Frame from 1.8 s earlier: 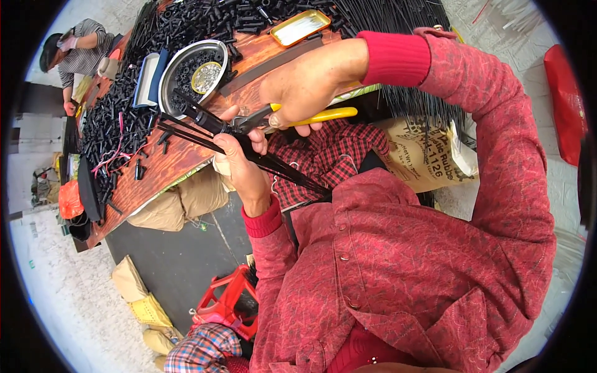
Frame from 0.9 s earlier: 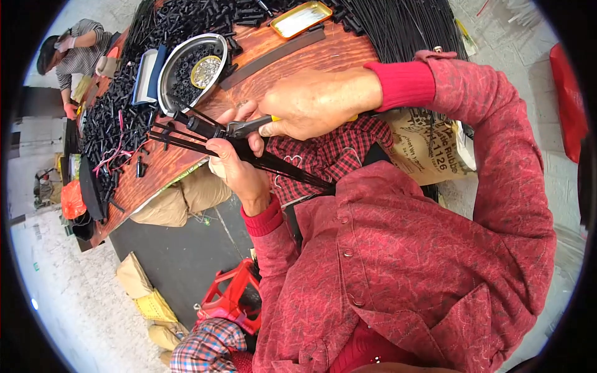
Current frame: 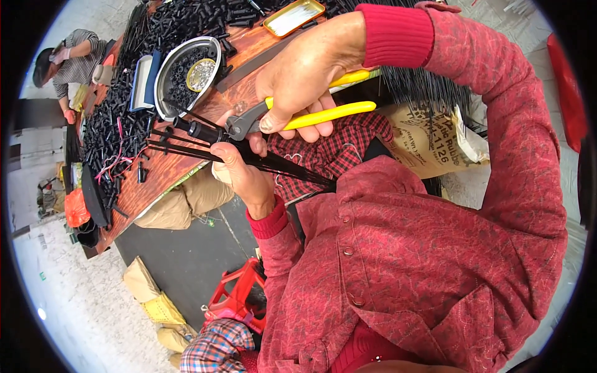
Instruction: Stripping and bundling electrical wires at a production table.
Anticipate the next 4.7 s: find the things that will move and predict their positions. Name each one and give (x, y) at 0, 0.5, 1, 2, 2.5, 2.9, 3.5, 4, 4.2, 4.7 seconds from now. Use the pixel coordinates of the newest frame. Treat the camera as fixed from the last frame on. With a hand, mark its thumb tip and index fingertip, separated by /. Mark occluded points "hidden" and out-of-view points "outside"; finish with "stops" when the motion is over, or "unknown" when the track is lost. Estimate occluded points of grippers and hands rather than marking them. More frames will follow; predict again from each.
yellow-handled cutting pliers: (285, 112) (284, 122) (291, 121) (286, 142) (285, 145) (288, 173) (292, 126) (296, 126) (297, 135) (280, 130)
bundle of black umbrella ribs: (243, 155) (245, 157) (246, 157) (242, 159) (239, 161) (230, 156) (243, 159) (246, 159) (244, 158) (238, 152)
left hand: (210, 147)/(229, 113) (209, 155)/(227, 119) (205, 152)/(228, 112) (202, 155)/(225, 117) (201, 155)/(223, 120) (203, 162)/(230, 127) (205, 153)/(229, 110) (215, 153)/(236, 115) (212, 154)/(233, 117) (205, 140)/(221, 107)
right hand: (267, 127)/(295, 132) (272, 139)/(295, 142) (275, 138)/(301, 143) (267, 151)/(274, 157) (258, 156)/(284, 167) (265, 170)/(288, 197) (270, 140)/(298, 150) (279, 141)/(305, 149) (276, 149)/(301, 157) (262, 134)/(262, 145)

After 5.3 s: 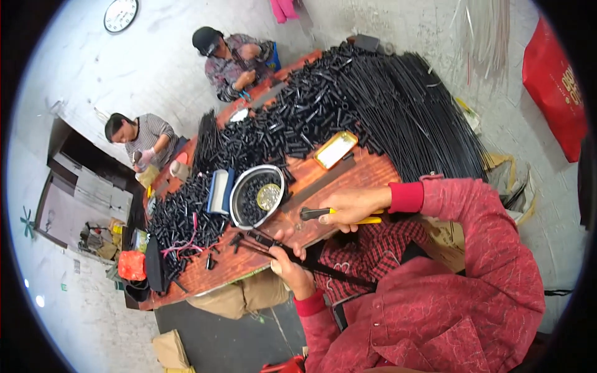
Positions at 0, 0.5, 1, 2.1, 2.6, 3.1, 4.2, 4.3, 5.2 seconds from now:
yellow-handled cutting pliers: (336, 215) (343, 194) (347, 189) stops
bundle of black umbrella ribs: (303, 262) (313, 267) (298, 314) (270, 286) (235, 301) (304, 286) (375, 227) (374, 226) (351, 224)
left hand: (271, 245)/(280, 231) (284, 255)/(301, 245) (255, 328)/(276, 288) (222, 274)/(247, 261) (185, 309)/(193, 291) (224, 293)/(231, 280) (367, 248)/(374, 239) (370, 256)/(375, 248) (366, 271)/(380, 269)
right hand: (324, 221)/(331, 224) (344, 198)/(345, 186) (367, 226)/(367, 223) (367, 281)/(362, 275) (384, 285)/(386, 282) (342, 295)/(329, 268) (358, 242)/(354, 245) (358, 243)/(354, 247) (344, 241)/(345, 248)

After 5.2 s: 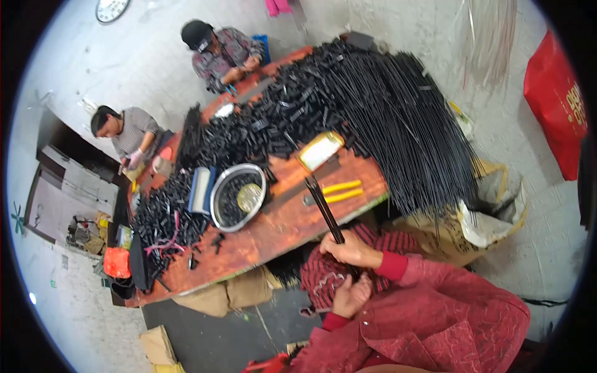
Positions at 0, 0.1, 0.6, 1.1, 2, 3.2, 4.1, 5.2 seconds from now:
bundle of black umbrella ribs: (334, 228) (332, 226) (329, 273) (321, 271) (290, 248) (296, 276) (331, 319) (321, 322)
left hand: (350, 274)/(363, 274) (341, 277)/(343, 276) (319, 271)/(305, 232) (292, 282)/(290, 235) (252, 230)/(235, 217) (219, 271)/(213, 256) outside outside
right hand: (326, 246)/(327, 253) (325, 246)/(326, 253) (325, 277)/(328, 278) (320, 273)/(324, 271) (304, 270)/(307, 250) (330, 254)/(326, 252) (377, 270)/(373, 268) (324, 281)/(318, 278)

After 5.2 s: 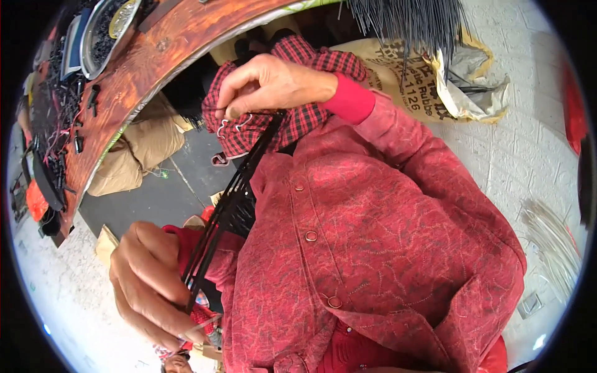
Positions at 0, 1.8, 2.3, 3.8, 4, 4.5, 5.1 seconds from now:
bundle of black umbrella ribs: (229, 200) (198, 100) (196, 106) (191, 91) (192, 97) (188, 106) (198, 94)
thin metal wire: (205, 324) hidden (119, 35) outside outside (134, 3) (148, 4)
left hand: (172, 329)/(176, 338) (116, 86)/(100, 72) (113, 100)/(98, 83) (135, 69)/(93, 41) (133, 78)/(87, 53) (131, 87)/(94, 76) (135, 76)/(108, 66)
right hand: (232, 117)/(222, 113) (175, 94)/(171, 71) (140, 25)/(131, 32) (125, 42)/(128, 38) (123, 51)/(124, 45) (115, 60)/(126, 52) (143, 69)/(140, 47)

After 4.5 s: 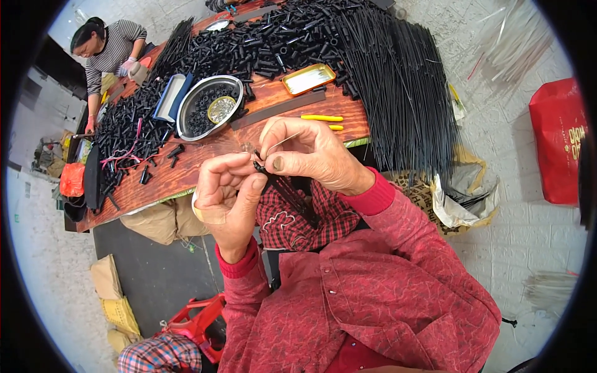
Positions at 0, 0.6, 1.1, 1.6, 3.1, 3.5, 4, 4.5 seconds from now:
bundle of black umbrella ribs: (287, 194) (291, 191) (294, 193) (291, 199) stops
thin metal wire: (280, 143) (282, 144) (289, 143) (291, 154) (281, 154) (284, 153) (283, 149) (280, 149)
left hand: (258, 174)/(239, 156) (259, 170)/(245, 156) (270, 173)/(258, 153) (271, 176)/(270, 161) (265, 161)/(259, 152) (266, 163)/(260, 157) stops
right hand: (271, 163)/(269, 160) (276, 172)/(273, 160) (284, 169)/(281, 161) (289, 186)/(284, 173) (293, 173)/(273, 166) (293, 173)/(276, 162) (291, 171)/(273, 163) (287, 175)/(270, 166)

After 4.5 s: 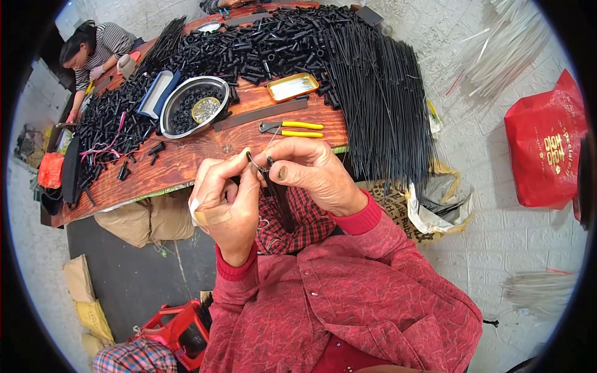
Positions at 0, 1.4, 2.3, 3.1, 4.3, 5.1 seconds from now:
bundle of black umbrella ribs: (279, 196) (263, 199) (259, 201) (262, 204) (255, 199) (259, 205)
left hand: (250, 163)/(245, 155) (237, 184)/(214, 160) (230, 189)/(212, 179) (233, 200)/(216, 188) (222, 186)/(199, 165) (225, 189)/(213, 181)
right hand: (275, 170)/(257, 161) (246, 172)/(235, 165) (219, 148)/(228, 180) (226, 172)/(224, 186) (228, 188)/(226, 177) (229, 194)/(226, 181)

